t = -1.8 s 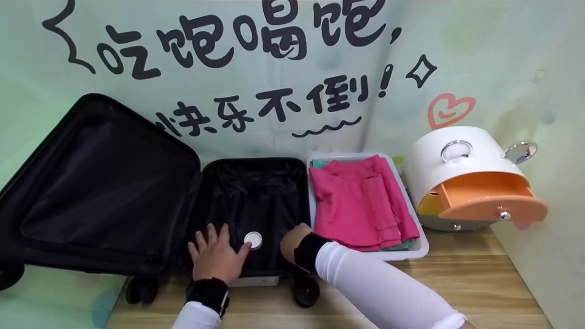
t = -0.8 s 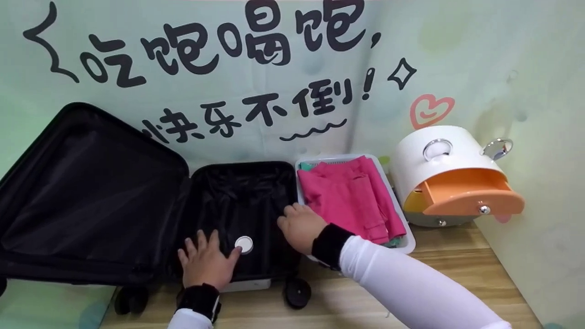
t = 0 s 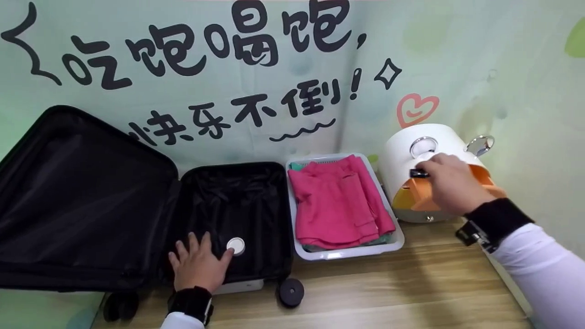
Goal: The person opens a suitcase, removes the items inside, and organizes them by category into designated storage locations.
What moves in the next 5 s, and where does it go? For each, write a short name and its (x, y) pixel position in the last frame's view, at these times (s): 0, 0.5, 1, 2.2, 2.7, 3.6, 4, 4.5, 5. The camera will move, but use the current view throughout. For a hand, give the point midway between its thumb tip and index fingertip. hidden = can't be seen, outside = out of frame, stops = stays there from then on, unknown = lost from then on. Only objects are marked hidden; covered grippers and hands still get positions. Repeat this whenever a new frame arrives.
small black lipstick tube: (420, 173) (447, 177) (444, 184) hidden hidden hidden hidden hidden hidden
orange organizer drawer: (430, 196) (430, 196) (430, 196) (430, 196) (449, 189) (447, 180) stops
right hand: (422, 170) (445, 172) (448, 178) (444, 171) (451, 193) (440, 186) (436, 182) (446, 181) (442, 194)

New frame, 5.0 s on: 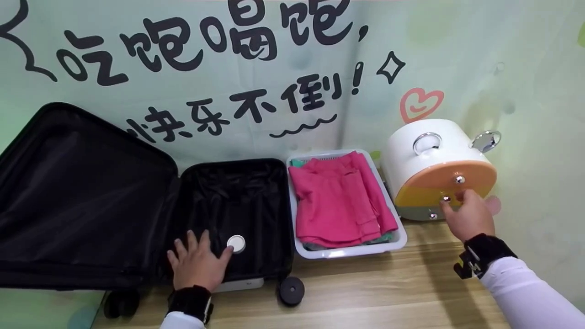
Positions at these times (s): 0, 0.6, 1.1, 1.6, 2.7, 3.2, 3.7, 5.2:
yellow organizer drawer: (437, 196) (437, 196) (448, 200) (453, 205) (452, 208) (441, 209) stops
right hand: (446, 192) (443, 192) (445, 195) (451, 204) (458, 212) (375, 206) (271, 196) (228, 232)

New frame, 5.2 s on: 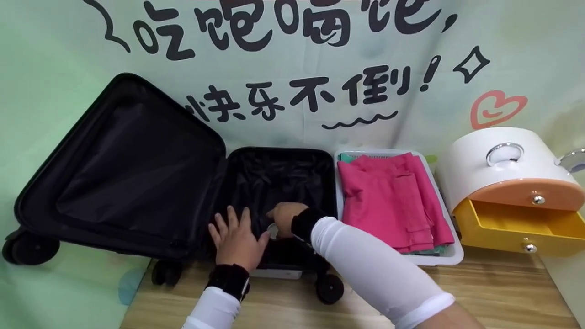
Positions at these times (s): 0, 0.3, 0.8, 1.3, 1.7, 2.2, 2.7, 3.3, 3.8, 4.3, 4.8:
yellow organizer drawer: (523, 229) (523, 229) (523, 229) (523, 229) (523, 229) (523, 229) (523, 229) (523, 229) (539, 233) (536, 228) (513, 213)
round white compact: (272, 230) (283, 226) (302, 218) (324, 209) (448, 194) (522, 216) (509, 227) (505, 224) (505, 224) (505, 224) hidden
right hand: (271, 219) (270, 227) (277, 224) (320, 205) (436, 189) (509, 207) (514, 220) (514, 212) (528, 221) (528, 216) (519, 185)

